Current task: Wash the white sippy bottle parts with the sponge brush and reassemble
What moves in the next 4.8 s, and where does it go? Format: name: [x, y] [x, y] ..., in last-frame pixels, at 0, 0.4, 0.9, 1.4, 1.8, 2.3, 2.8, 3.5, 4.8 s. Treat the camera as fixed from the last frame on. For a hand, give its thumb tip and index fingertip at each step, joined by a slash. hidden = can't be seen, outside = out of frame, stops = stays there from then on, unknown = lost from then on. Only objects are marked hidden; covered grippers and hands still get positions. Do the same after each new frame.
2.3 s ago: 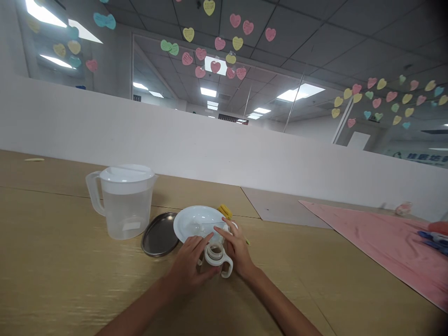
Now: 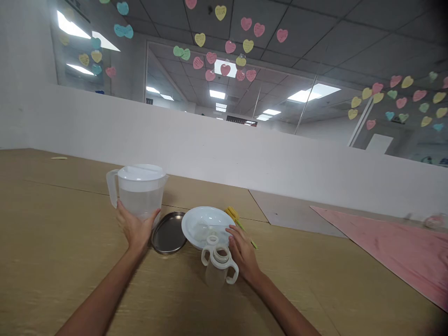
translucent lidded pitcher: [154, 196] [162, 196] [171, 195] [185, 205] [164, 188] [153, 192] [141, 197] stops
yellow sponge brush with green handle: [234, 215] [234, 215] [234, 215] [234, 215] [234, 215] [234, 215] [234, 215] [235, 215] [227, 204]
right hand: [231, 239]/[225, 231] [239, 233]/[234, 230] [241, 231]/[236, 230] [241, 230]/[236, 229] [242, 230]/[237, 229] [242, 231]/[239, 228] [245, 239]/[244, 230] [242, 241]/[238, 241] [243, 230]/[239, 220]

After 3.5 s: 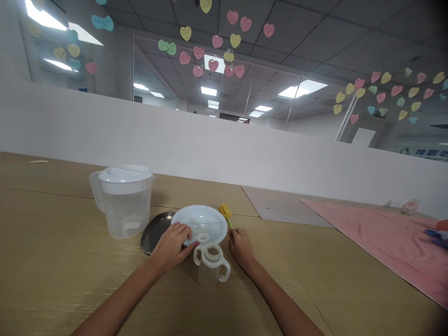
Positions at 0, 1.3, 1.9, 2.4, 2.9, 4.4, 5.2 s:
yellow sponge brush with green handle: [226, 212] [216, 201] [202, 217] [201, 219] [197, 222] [211, 217] [196, 222]
white straw with round disc: hidden [181, 220] [181, 219] [174, 215] [177, 217] [151, 229] [151, 229]
clear plastic bottle cap: [194, 229] [194, 229] [194, 229] [194, 229] [194, 229] [194, 229] [179, 226]
left hand: [197, 241]/[191, 242] [186, 223]/[189, 231] [188, 224]/[189, 225] [182, 219]/[184, 216] [183, 219]/[187, 215] [184, 229]/[186, 224] [186, 228]/[184, 219]
right hand: [234, 236]/[230, 237] [233, 226]/[229, 216] [224, 233]/[219, 226] [225, 233]/[220, 228] [222, 234]/[217, 230] [229, 228]/[225, 227] [222, 235]/[219, 232]

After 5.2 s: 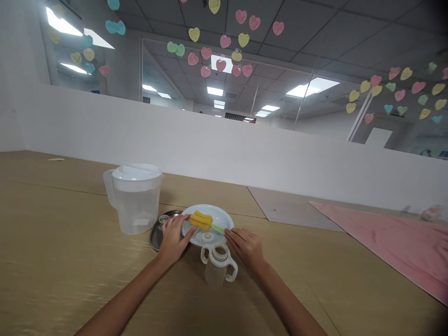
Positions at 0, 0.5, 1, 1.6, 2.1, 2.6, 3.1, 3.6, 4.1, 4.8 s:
clear plastic bottle cap: [186, 225] [186, 224] [195, 228] [196, 229] [196, 226] [196, 229] [191, 219] [169, 214] [174, 219] hidden
left hand: [193, 227]/[191, 218] [191, 228]/[191, 214] [197, 237]/[198, 221] [192, 237]/[199, 220] [195, 233]/[197, 218] [193, 233]/[196, 223] [187, 228]/[193, 217] [170, 218]/[170, 203] [175, 226]/[176, 215] [182, 223]/[187, 216]

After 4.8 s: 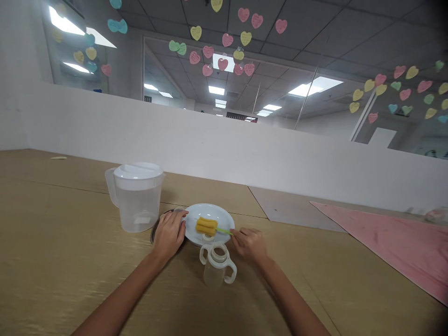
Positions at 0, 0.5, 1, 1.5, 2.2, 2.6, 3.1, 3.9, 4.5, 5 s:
yellow sponge brush with green handle: [208, 227] [217, 214] [215, 212] [215, 211] [211, 212] [209, 215] [211, 210] [209, 214] stops
clear silicone nipple: hidden hidden hidden [199, 217] [198, 222] [198, 219] [196, 214] [178, 212] [175, 222] [173, 230]
left hand: [183, 221]/[188, 215] [189, 225]/[194, 223] [208, 227]/[211, 231] [202, 222]/[199, 216] [199, 222]/[201, 225] [196, 220]/[199, 227] [193, 219]/[196, 224] [176, 213]/[178, 211] [172, 224]/[178, 214] [206, 234]/[209, 239]
right hand: [234, 234]/[230, 232] [242, 228]/[237, 225] [239, 229]/[235, 225] [238, 230]/[234, 225] [237, 231]/[232, 224] [234, 235]/[229, 229] stops

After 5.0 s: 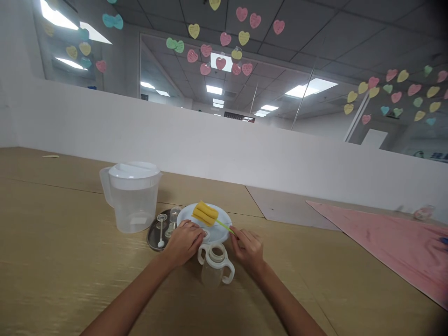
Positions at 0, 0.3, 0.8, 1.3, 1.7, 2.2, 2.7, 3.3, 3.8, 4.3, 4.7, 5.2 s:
sippy bottle with white handles: [214, 266] [214, 266] [214, 266] [214, 266] [214, 266] [214, 266] [214, 266] [214, 266] [214, 266] [214, 266] [221, 269] [197, 226]
yellow sponge brush with green handle: [206, 215] [207, 214] [207, 215] [206, 216] [205, 219] [203, 227] [203, 218] [211, 209] [211, 208] [212, 207] [211, 207] [228, 200]
white screw collar ring: [204, 234] [203, 234] [200, 234] [186, 213] [191, 214] [193, 222] [185, 218] [168, 215] [168, 222] [168, 232] stops
left hand: [204, 233]/[206, 238] [203, 233]/[202, 239] [204, 234]/[206, 232] [186, 215]/[188, 207] [189, 220]/[192, 208] [191, 220]/[199, 212] [191, 219]/[185, 204] [171, 214]/[170, 207] [171, 224]/[176, 215] [194, 232]/[199, 229] [229, 285]/[226, 251] [209, 237]/[196, 216]
right hand: [233, 234]/[229, 228] [233, 234]/[229, 229] [233, 234]/[229, 228] [232, 234]/[229, 229] [231, 237]/[227, 231] [231, 242]/[226, 236] [231, 235]/[227, 230] [234, 230]/[232, 226] [235, 229]/[233, 226] [235, 230]/[232, 226] [235, 229]/[233, 226] [243, 231]/[238, 225]

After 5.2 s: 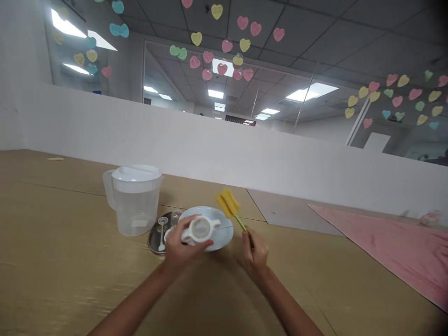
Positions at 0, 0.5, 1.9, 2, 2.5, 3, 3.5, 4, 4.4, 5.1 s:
sippy bottle with white handles: [198, 231] [184, 220] [190, 221] [184, 218] [194, 229] [223, 271] [222, 280] stops
yellow sponge brush with green handle: [230, 204] [208, 223] [202, 226] [204, 225] [231, 220] [235, 241] hidden hidden hidden hidden
white straw with round disc: [162, 232] [162, 232] [162, 232] [162, 232] [162, 232] [162, 232] [170, 223] [176, 215] [181, 209] [198, 229]
left hand: [211, 241]/[198, 220] [194, 223]/[190, 209] [200, 229]/[210, 222] [192, 224]/[204, 217] [202, 237]/[196, 217] [232, 285]/[228, 252] [184, 218]/[185, 219] [171, 220]/[170, 227] [176, 212]/[180, 208] [199, 228]/[201, 229]
right hand: [245, 236]/[240, 229] [238, 241]/[229, 234] [231, 243]/[227, 237] [235, 242]/[230, 236] [246, 236]/[243, 234] [238, 246]/[237, 246] [237, 231]/[233, 224] [235, 230]/[232, 230] stops

